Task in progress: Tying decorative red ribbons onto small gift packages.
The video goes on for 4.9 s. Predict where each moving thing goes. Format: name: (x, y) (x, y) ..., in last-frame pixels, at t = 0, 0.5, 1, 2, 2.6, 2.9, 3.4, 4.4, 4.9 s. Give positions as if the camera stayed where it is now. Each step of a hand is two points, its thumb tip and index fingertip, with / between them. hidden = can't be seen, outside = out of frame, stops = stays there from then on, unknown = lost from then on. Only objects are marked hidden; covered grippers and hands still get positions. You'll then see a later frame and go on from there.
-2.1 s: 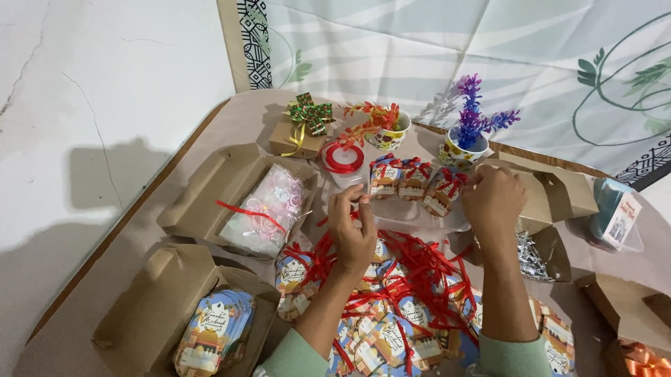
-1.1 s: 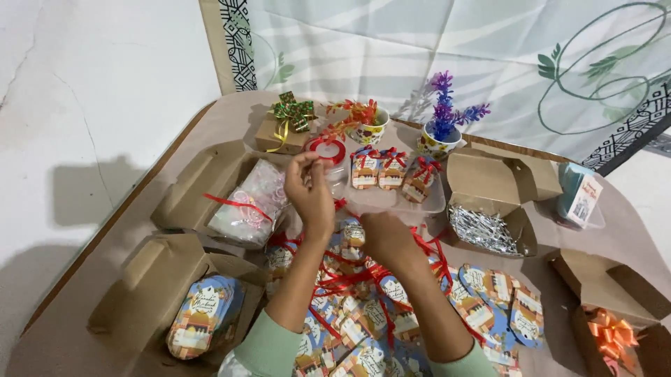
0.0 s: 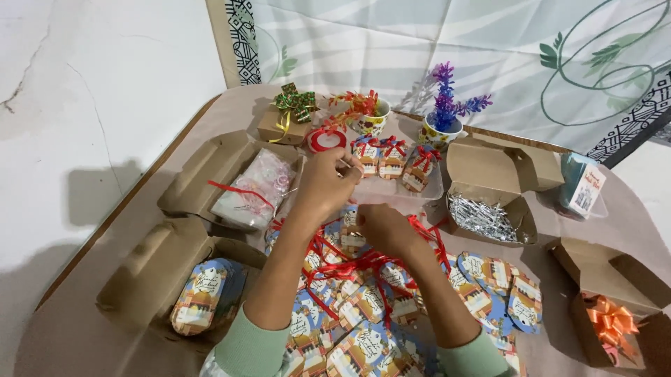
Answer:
red ribbon strip: hidden hidden hidden hidden hidden hidden hidden (377, 216) (384, 186)
silver twist tie: (345, 163) (344, 165) (348, 169) (356, 176) (336, 166) (339, 169) (339, 171) (371, 185) (355, 177)
left hand: (359, 177)/(367, 173) (359, 175)/(362, 172) (340, 191)/(342, 194) (352, 185)/(356, 174) (347, 178)/(347, 168) (352, 179)/(350, 172) (350, 179)/(350, 173) (382, 204)/(393, 195) (362, 184)/(373, 180)
right hand: (365, 230)/(363, 227) (361, 236)/(362, 230) (347, 228)/(348, 228) (375, 186)/(370, 189) (360, 213)/(355, 215) (355, 226)/(354, 229) (363, 223)/(366, 224) (388, 211)/(383, 218) (412, 189)/(409, 186)

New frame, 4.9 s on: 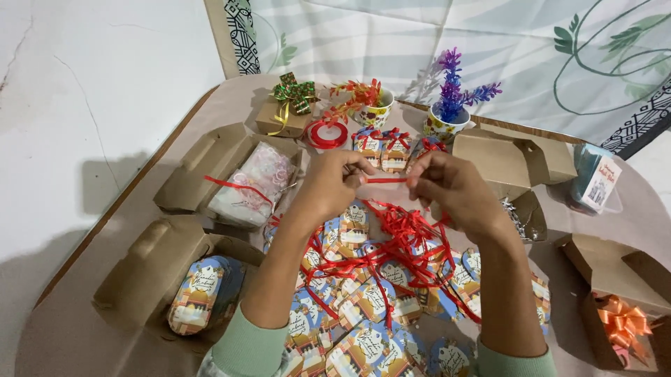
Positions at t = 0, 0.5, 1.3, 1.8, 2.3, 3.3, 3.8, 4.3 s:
red ribbon strip: (385, 181) (380, 194) (388, 184) (383, 171) (388, 170) (388, 165) (383, 164) (378, 162)
left hand: (361, 179)/(374, 175) (387, 172)/(396, 172) (388, 170)/(388, 184) (381, 157)/(387, 169) (383, 161)/(385, 168) (381, 153)/(383, 161) (378, 152)/(380, 159) (372, 147)/(375, 154)
right hand: (414, 185)/(411, 182) (397, 189)/(393, 182) (400, 192)/(393, 185) (392, 201)/(390, 194) (399, 179)/(390, 188) (406, 169)/(396, 179) (388, 180)/(385, 183) (386, 187)/(385, 182)

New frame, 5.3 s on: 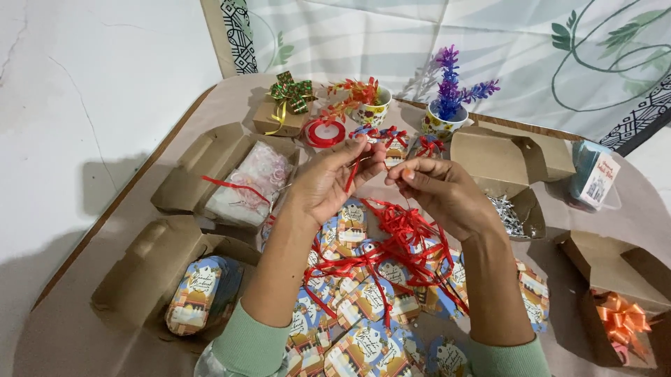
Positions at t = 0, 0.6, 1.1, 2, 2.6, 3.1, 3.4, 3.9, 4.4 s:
red ribbon strip: (372, 160) (384, 170) (388, 166) (387, 158) (386, 161) (383, 162) (383, 166) (387, 162) (386, 171)
left hand: (362, 138)/(370, 147) (354, 137)/(362, 143) (354, 140)/(361, 144) (378, 162)/(379, 151) (381, 168)/(379, 158) (379, 164)/(372, 158) (382, 166)/(378, 160) (388, 165)/(386, 158) (383, 172)/(384, 165)
right hand: (399, 178)/(392, 177) (392, 195)/(390, 195) (404, 171)/(405, 180) (395, 165)/(389, 158) (390, 169)/(395, 157) (384, 169)/(385, 158) (381, 172)/(382, 165) (384, 170)/(393, 156) (382, 176)/(385, 166)

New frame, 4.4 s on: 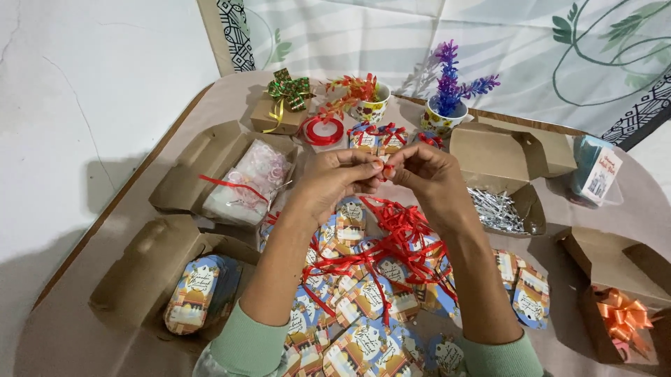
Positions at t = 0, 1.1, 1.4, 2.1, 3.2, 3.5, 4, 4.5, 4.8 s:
left hand: (380, 169)/(381, 163) (379, 169)/(378, 158) (380, 172)/(380, 155) (382, 166)/(380, 157) (382, 166)/(380, 159) (379, 168)/(380, 159) (373, 160)/(374, 149) (364, 157)/(364, 149) (361, 153)/(361, 148)

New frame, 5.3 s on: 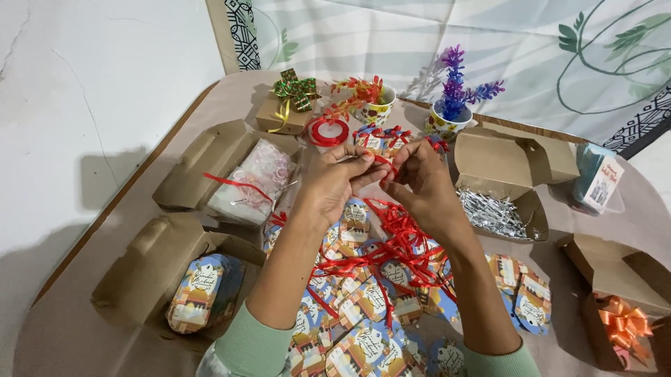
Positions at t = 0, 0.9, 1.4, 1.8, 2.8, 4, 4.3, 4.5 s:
red ribbon strip: (384, 161) (386, 165) (374, 162) (376, 163) (381, 176) (389, 184) stops
silver twist tie: (350, 159) (356, 154) (367, 165) (382, 165) (379, 171) (378, 177) (380, 174) (381, 171)
left hand: (370, 158)/(371, 155) (378, 164)/(374, 152) (388, 175)/(381, 149) (385, 179)/(383, 152) (377, 181)/(376, 154) (391, 196)/(385, 166) (383, 191)/(387, 164) (383, 190)/(390, 162)
right hand: (384, 186)/(393, 164) (389, 172)/(389, 162) (389, 164)/(385, 158) (393, 161)/(390, 161) (396, 175)/(395, 152) (391, 189)/(383, 183) (397, 181)/(390, 175) (400, 178)/(395, 174)

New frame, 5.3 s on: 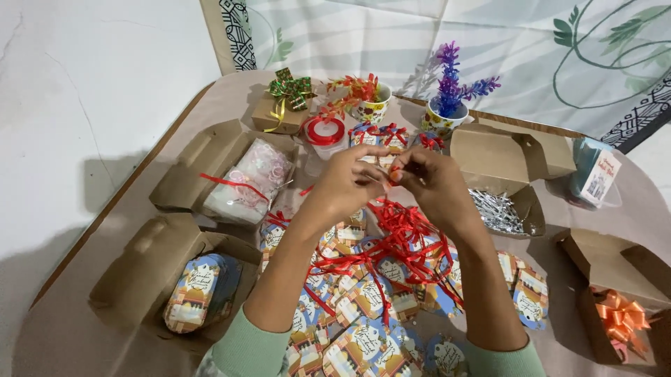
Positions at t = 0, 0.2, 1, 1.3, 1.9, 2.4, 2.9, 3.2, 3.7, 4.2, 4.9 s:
red ribbon strip: (389, 180) (387, 177) (384, 169) (383, 169) (379, 164) (384, 172) (387, 175) (384, 176) (380, 170) (362, 160) (362, 160)
silver twist tie: (379, 170) (376, 169) (376, 165) (376, 164) (368, 158) (372, 167) (374, 167) (369, 163) (377, 167) (362, 160) (362, 158)
left hand: (381, 189)/(390, 151) (382, 186)/(385, 153) (380, 179)/(381, 149) (380, 179)/(378, 149) (377, 175)/(369, 143) (382, 184)/(377, 152) (381, 185)/(379, 155) (381, 184)/(378, 160) (380, 183)/(367, 146) (358, 166)/(346, 137) (364, 167)/(356, 139)
right hand: (394, 176)/(391, 174) (389, 173)/(382, 166) (397, 168)/(397, 153) (399, 166)/(399, 148) (385, 197)/(380, 154) (387, 176)/(384, 161) (391, 178)/(384, 174) (393, 181)/(385, 180) (390, 164)/(390, 169) (364, 213)/(363, 212) (350, 227)/(356, 216)

